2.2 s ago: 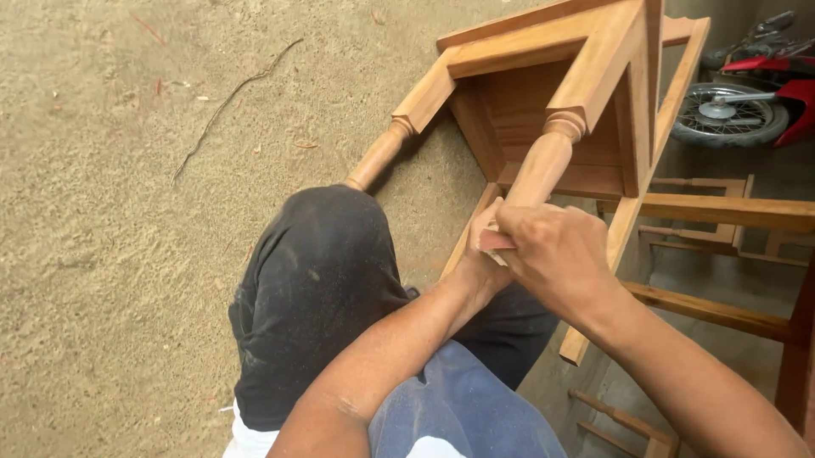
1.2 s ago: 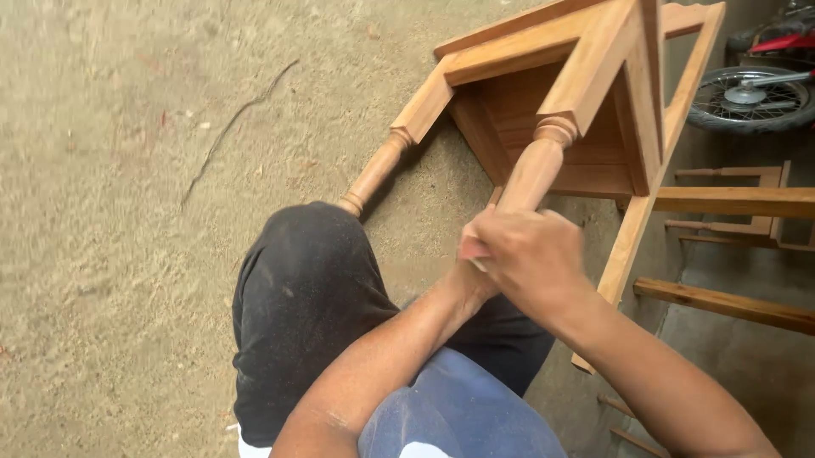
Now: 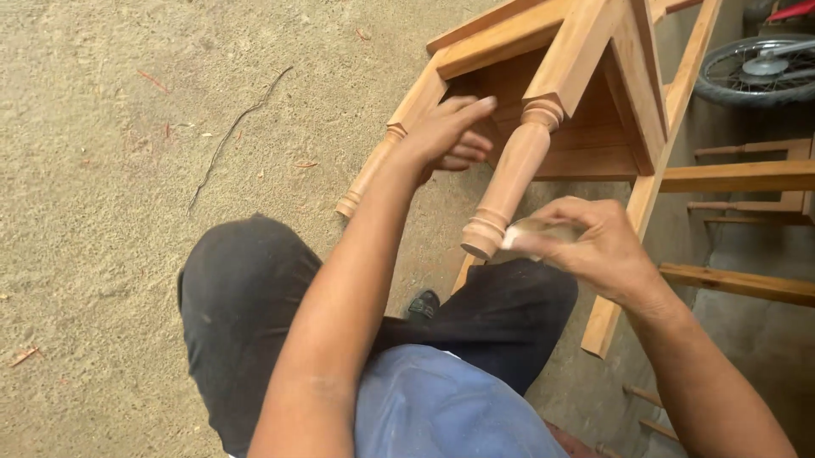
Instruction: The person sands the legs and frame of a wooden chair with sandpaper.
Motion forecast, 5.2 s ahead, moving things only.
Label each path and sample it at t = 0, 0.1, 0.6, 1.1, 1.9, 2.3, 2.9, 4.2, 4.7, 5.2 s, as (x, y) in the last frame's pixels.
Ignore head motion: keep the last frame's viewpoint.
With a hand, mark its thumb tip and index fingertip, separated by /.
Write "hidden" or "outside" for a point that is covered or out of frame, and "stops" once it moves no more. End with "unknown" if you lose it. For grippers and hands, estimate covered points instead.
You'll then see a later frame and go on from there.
unfinished wooden chair with turned legs: (554, 95) (551, 96) (544, 86) (541, 93) (552, 94) (560, 92) (625, 125) (606, 137) (604, 131) (613, 125)
folded red sandpaper: (535, 237) (486, 236) (487, 233) (448, 229) (456, 234) (488, 247) (517, 257) (488, 241) (502, 253) (497, 250)
left hand: (490, 109)/(483, 114) (541, 127)/(511, 111) (554, 159)/(525, 123) (552, 164)/(523, 121) (551, 165)/(523, 131) (547, 159)/(520, 128) (554, 141)/(521, 127) (531, 113)/(505, 134) (530, 111)/(508, 132) (532, 109)/(511, 129)
right hand: (514, 239)/(522, 227) (468, 244)/(485, 228) (460, 232)/(488, 226) (444, 231)/(475, 223) (446, 237)/(473, 234) (468, 245)/(489, 243) (515, 250)/(517, 252) (481, 229)/(487, 233) (490, 233)/(501, 235) (482, 235)/(494, 236)

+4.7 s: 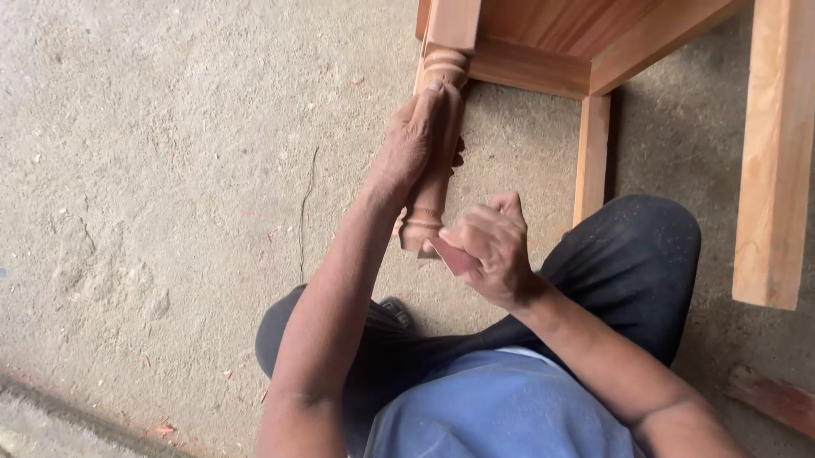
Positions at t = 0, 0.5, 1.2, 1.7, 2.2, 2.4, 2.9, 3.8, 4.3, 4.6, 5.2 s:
unfinished wooden chair with turned legs: (560, 23) (564, 10) outside outside outside outside outside (445, 5) (436, 20) (443, 16) outside
folded red sandpaper: (452, 256) (455, 251) (428, 231) (424, 188) (449, 83) (428, 177) (428, 69) (393, 201) (389, 176) (386, 161) (381, 132)
left hand: (437, 82)/(453, 105) (434, 80)/(453, 101) (403, 88)/(440, 106) (379, 179)/(386, 158) (358, 184)/(396, 155) (355, 176)/(398, 146) (363, 183)/(428, 163) (413, 197)/(438, 177) (374, 201)/(432, 175) (368, 202)/(433, 176) (358, 209)/(415, 187)
right hand: (426, 243)/(442, 238) (428, 244)/(445, 238) (400, 235)/(426, 215) (413, 154)/(445, 162) (428, 90)/(457, 102) (415, 132)/(439, 143) (409, 77)/(434, 87) (379, 202)/(391, 185) (383, 204)/(394, 186) (381, 202)/(394, 184) (372, 114)/(400, 126)

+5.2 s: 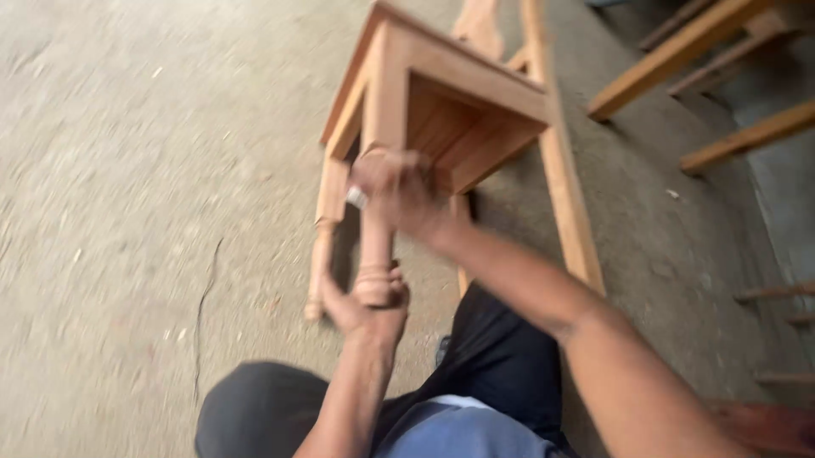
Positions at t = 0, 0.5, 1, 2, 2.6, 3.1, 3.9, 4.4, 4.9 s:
unfinished wooden chair with turned legs: (452, 114) (474, 98) (448, 61) (504, 54) (466, 65) (430, 67) (439, 72) (442, 67) (437, 80)
folded red sandpaper: (358, 196) (654, 221) (495, 123) (474, 255) (467, 189) (469, 214) (491, 148) (475, 177) (458, 264)
left hand: (317, 270)/(372, 247) (295, 216)/(326, 212) (225, 159)/(238, 155) (462, 282)/(488, 242) (460, 201)/(464, 169) (475, 231)/(472, 203) (488, 170)/(491, 138) (479, 198)/(480, 160) (469, 284)/(473, 244)
right hand: (350, 182)/(374, 191) (643, 210)/(651, 221) (492, 126)/(504, 138) (475, 199)/(457, 227) (500, 74)/(528, 59) (487, 79)/(506, 112) (504, 80)/(523, 99) stops

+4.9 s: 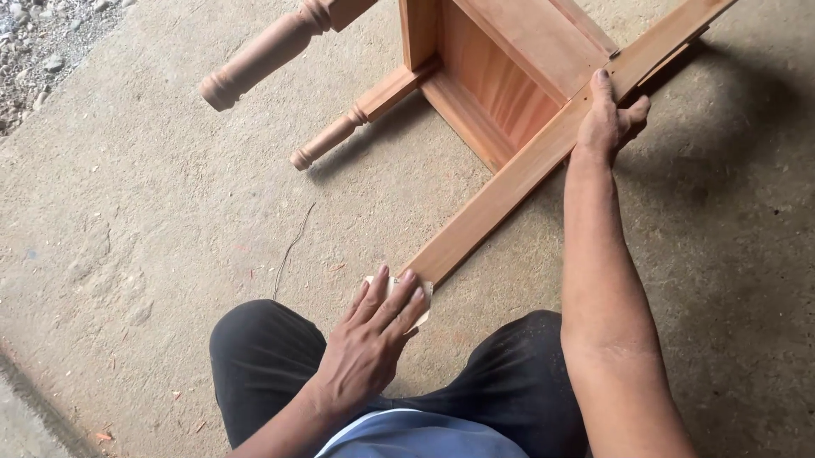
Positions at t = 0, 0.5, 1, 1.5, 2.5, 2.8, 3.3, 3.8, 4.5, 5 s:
unfinished wooden chair with turned legs: (509, 70) (503, 78) (504, 84) (497, 90) (498, 93) (492, 96) (500, 106) (501, 108) (425, 122) (415, 87)
folded red sandpaper: (401, 298) (392, 305) (401, 297) (393, 308) (435, 246) (377, 293) (342, 315) (405, 281) (379, 261) (403, 375)
left hand: (411, 323)/(426, 281) (405, 330)/(424, 287) (401, 321)/(422, 280) (403, 330)/(435, 296) (434, 279)/(461, 250) (386, 313)/(415, 281) (331, 327)/(359, 303) (395, 304)/(411, 270) (360, 225)/(390, 238) (398, 271)/(415, 258)
right hand: (601, 70)/(651, 96) (606, 78)/(642, 116) (600, 90)/(635, 117) (595, 90)/(626, 109) (589, 96)/(620, 112) (584, 97)/(624, 115) (589, 97)/(630, 116) (607, 97)/(630, 114) (454, 174)/(447, 159) (451, 277)/(430, 293)

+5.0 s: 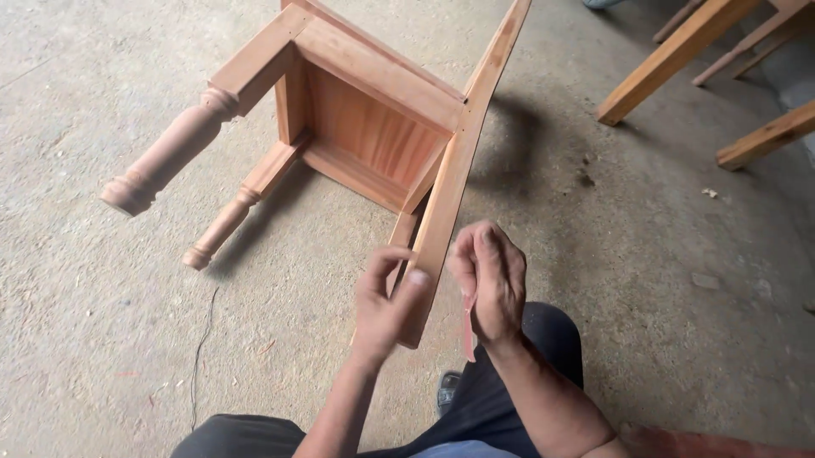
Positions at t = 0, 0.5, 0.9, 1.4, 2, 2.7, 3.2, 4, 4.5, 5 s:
unfinished wooden chair with turned legs: (382, 121) (358, 152) (352, 158) (357, 153) (372, 117) (368, 118) (362, 143) (358, 144) (360, 135) (366, 126)
folded red sandpaper: (469, 328) (395, 303) (373, 342) (408, 272) (471, 241) (376, 357) (381, 340) (393, 298) (396, 262) (389, 303)
left hand: (407, 269)/(410, 259) (404, 283)/(425, 289) (400, 282)/(420, 282) (411, 287)/(432, 290) (403, 267)/(431, 283) (396, 274)/(416, 270) (411, 284)/(428, 279) (416, 288)/(430, 288) (416, 286)/(429, 282) (411, 288)/(425, 288)
right hand: (483, 235)/(462, 260) (370, 232)/(373, 228) (356, 263)/(361, 265) (392, 214)/(401, 222) (384, 225)/(396, 219) (356, 294)/(361, 287) (373, 252)/(378, 259) (379, 235)/(382, 240) (363, 266)/(366, 269) (380, 227)/(387, 236)

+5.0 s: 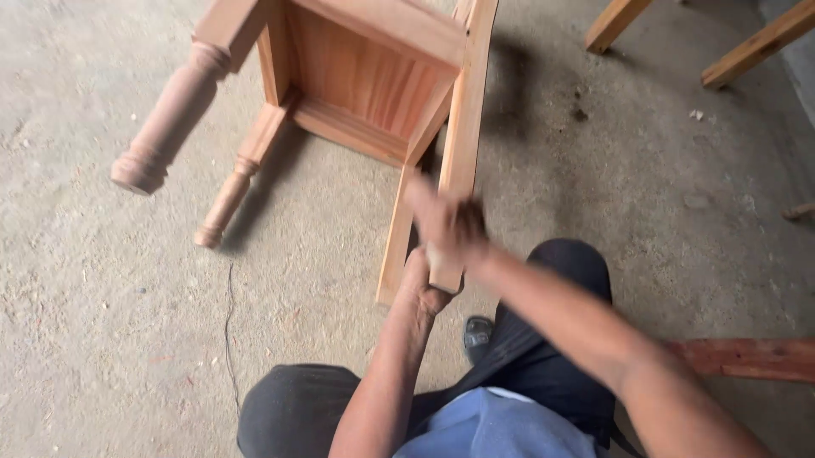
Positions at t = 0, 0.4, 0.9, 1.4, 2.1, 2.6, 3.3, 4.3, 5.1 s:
unfinished wooden chair with turned legs: (376, 76) (388, 68) (386, 92) (389, 85) (382, 95) (384, 95) (396, 88) (386, 92) (381, 103)
folded red sandpaper: (436, 254) (421, 249) (338, 292) (356, 200) (353, 206) (373, 208) hidden hidden (358, 250)
left hand: (441, 241)/(455, 239) (403, 236)/(427, 251) (268, 296)/(293, 296) (217, 258)/(221, 298) (207, 260)/(209, 302) (187, 250)/(196, 284) (207, 255)/(214, 266) (178, 263)/(214, 244) (123, 308)/(199, 262)
right hand: (417, 179)/(423, 189) (395, 194)/(408, 206) (312, 216)/(319, 219) (321, 126)/(330, 154) (327, 140)/(319, 142) (349, 149)/(347, 152) (318, 180)/(315, 177) (186, 292)/(173, 277) (292, 217)/(279, 209)

